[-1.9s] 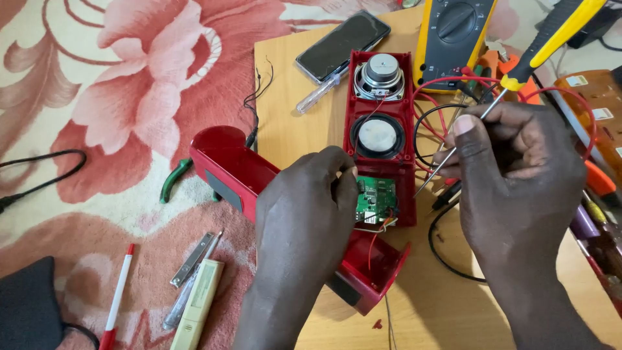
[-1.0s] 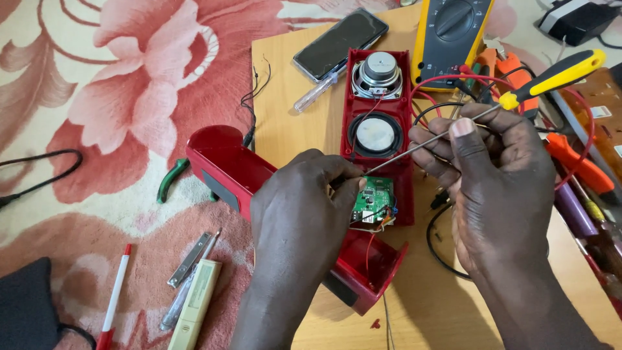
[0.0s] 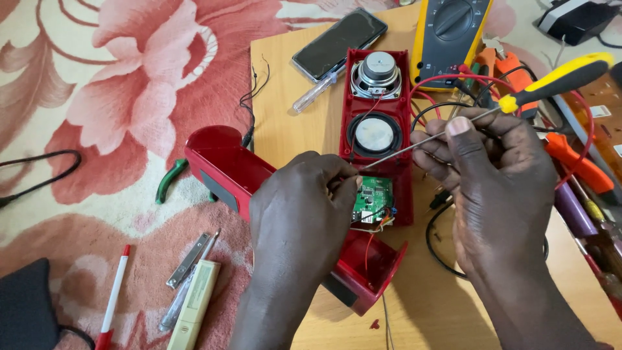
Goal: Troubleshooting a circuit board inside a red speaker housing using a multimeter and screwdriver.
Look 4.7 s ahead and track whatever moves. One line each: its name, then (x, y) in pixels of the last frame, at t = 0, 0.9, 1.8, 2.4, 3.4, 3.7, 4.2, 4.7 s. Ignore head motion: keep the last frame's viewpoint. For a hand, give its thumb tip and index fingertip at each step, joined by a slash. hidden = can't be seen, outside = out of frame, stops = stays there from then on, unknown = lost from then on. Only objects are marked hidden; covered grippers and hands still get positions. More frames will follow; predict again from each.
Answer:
yellow and black screwdriver: (509, 103) (499, 133) (465, 127) (474, 128) (535, 110) (514, 116) (508, 119) (504, 109)
right hand: (455, 122)/(457, 117) (464, 115)/(467, 112) (457, 127)/(460, 116) (474, 130)/(475, 117) (527, 96)/(510, 101) (484, 110)/(481, 116) (478, 112)/(477, 116) (468, 114)/(461, 126)

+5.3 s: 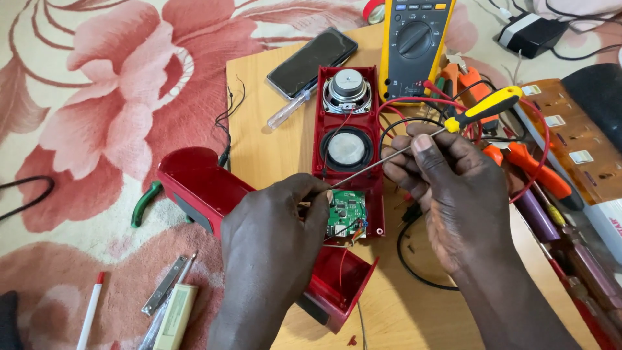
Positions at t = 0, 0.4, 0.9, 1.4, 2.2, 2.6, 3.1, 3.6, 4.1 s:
yellow and black screwdriver: (454, 124) (454, 123) (469, 91) (418, 114) (461, 94) (464, 93) (464, 95) (459, 98) (437, 103)
left hand: (319, 194)/(325, 196) (329, 201)/(324, 186) (320, 204)/(325, 189) (322, 196)/(325, 191) (332, 205)/(334, 198) (334, 200)/(336, 194) (331, 198)/(332, 194) (329, 200)/(332, 197) (323, 199)/(327, 195)
right hand: (419, 139)/(409, 130) (419, 141)/(409, 131) (439, 124)/(421, 105) (404, 145)/(381, 148) (424, 126)/(406, 116) (426, 126)/(408, 118) (425, 125)/(411, 118) (418, 127)/(405, 120) (416, 133)/(399, 128)

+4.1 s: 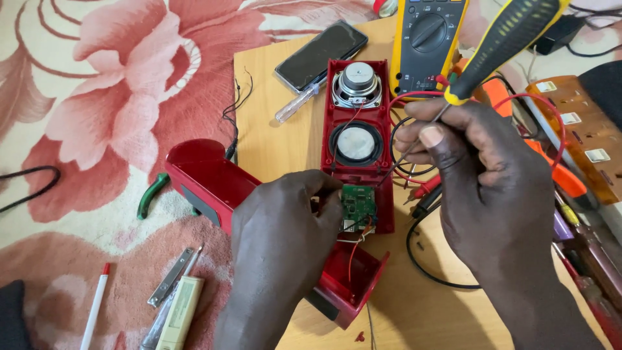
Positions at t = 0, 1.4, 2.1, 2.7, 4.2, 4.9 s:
yellow and black screwdriver: (456, 94) (428, 115) (437, 125) (454, 127) (465, 180) (480, 117)
left hand: (332, 192)/(337, 189) (332, 192)/(337, 184) (333, 193)/(335, 192) (332, 195)/(337, 192) (329, 179)/(325, 135) (333, 177)/(306, 130)
right hand: (433, 125)/(414, 120) (401, 149)/(407, 137) (388, 152)/(416, 157) (381, 160)/(401, 157) (415, 145)/(367, 167) (495, 108)/(498, 111)

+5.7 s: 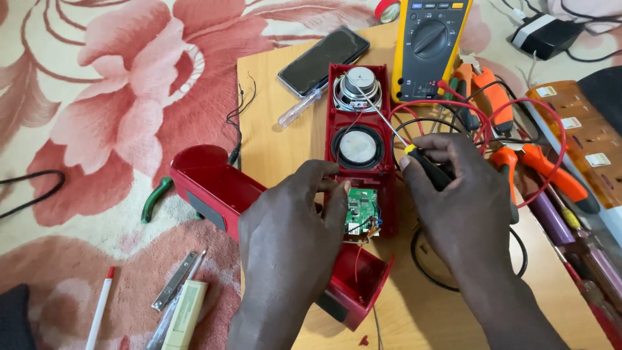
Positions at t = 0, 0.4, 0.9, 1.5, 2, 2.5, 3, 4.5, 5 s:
yellow and black screwdriver: (411, 151) (424, 142) (431, 137) (426, 145) (426, 145) (426, 145) (426, 145) (426, 145) (397, 128)
red multimeter probe: (439, 187) (439, 187) (439, 187) (439, 187) (439, 187) (476, 180) (516, 159) (353, 139) (355, 136)
black multimeter probe: (434, 206) (434, 206) (434, 206) (434, 206) (434, 206) (476, 196) (513, 196) (364, 175) (369, 172)
left hand: (339, 187)/(335, 175) (340, 186)/(336, 177) (341, 186)/(337, 176) (341, 187)/(339, 180) (340, 187)/(336, 177) (342, 186)/(338, 179) (341, 188)/(339, 179) (354, 192)/(338, 171) (351, 195)/(339, 173)
right hand: (407, 163)/(418, 146) (432, 164)/(438, 134) (443, 152)/(453, 136) (517, 155)/(513, 166) (422, 181)/(467, 203) (440, 195)/(475, 217) (486, 176)/(500, 215) (415, 162)/(434, 161) (412, 182)/(423, 160)

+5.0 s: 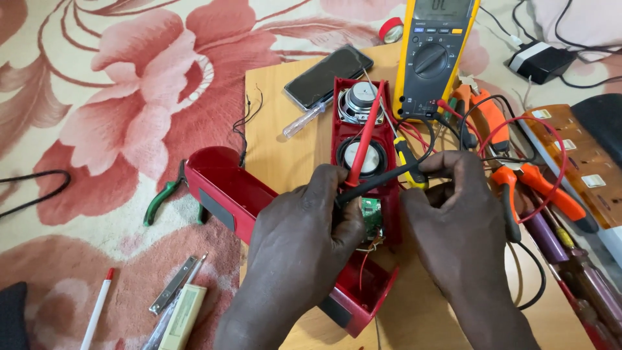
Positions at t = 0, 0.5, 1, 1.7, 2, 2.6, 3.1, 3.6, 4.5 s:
yellow and black screwdriver: (399, 142) (377, 144) (365, 143) stops
red multimeter probe: (363, 148) (368, 152) (395, 161) (396, 176) (356, 154) (334, 171) (342, 191) (341, 183) (342, 184)
black multimeter probe: (374, 182) (376, 180) (380, 186) (408, 179) (427, 171) (426, 224) (423, 235) (435, 301) (408, 304)
left hand: (353, 205)/(342, 183) (350, 207)/(343, 188) (361, 205)/(370, 186) (370, 202)/(372, 168) (353, 186)/(346, 186) (333, 205)/(322, 203) (334, 214)/(334, 200) (336, 215)/(326, 215) (337, 218)/(330, 211)
right hand: (413, 195)/(424, 173) (389, 192)/(374, 155) (389, 171)/(364, 157) (379, 190)/(364, 180) (460, 148)/(428, 165) (422, 201)/(433, 204) (442, 203)/(421, 227) (383, 329)/(381, 325) (378, 327)/(370, 323)

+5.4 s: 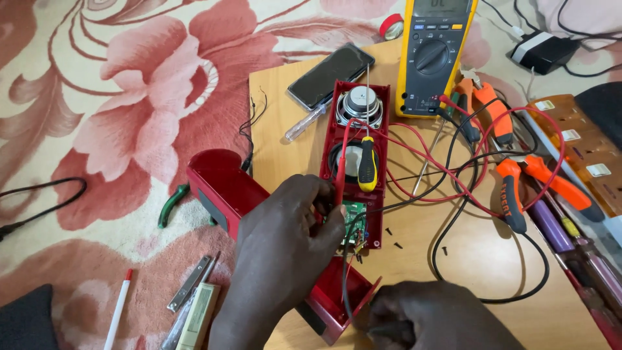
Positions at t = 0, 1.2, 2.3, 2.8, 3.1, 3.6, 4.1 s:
red multimeter probe: (340, 180) (331, 193) (317, 206) (315, 207) stops
black multimeter probe: (387, 331) (466, 242) (400, 230) (391, 207) (390, 217) stops
left hand: (338, 214)/(330, 209) (338, 211)/(328, 211) (325, 223)/(325, 212) (321, 222)/(322, 211) stops
right hand: (387, 315)/(390, 317) (486, 207)/(435, 237) (382, 231)/(381, 224) (375, 210)/(366, 196) (372, 222)/(366, 210) (371, 226)/(363, 213) (368, 225)/(364, 208)

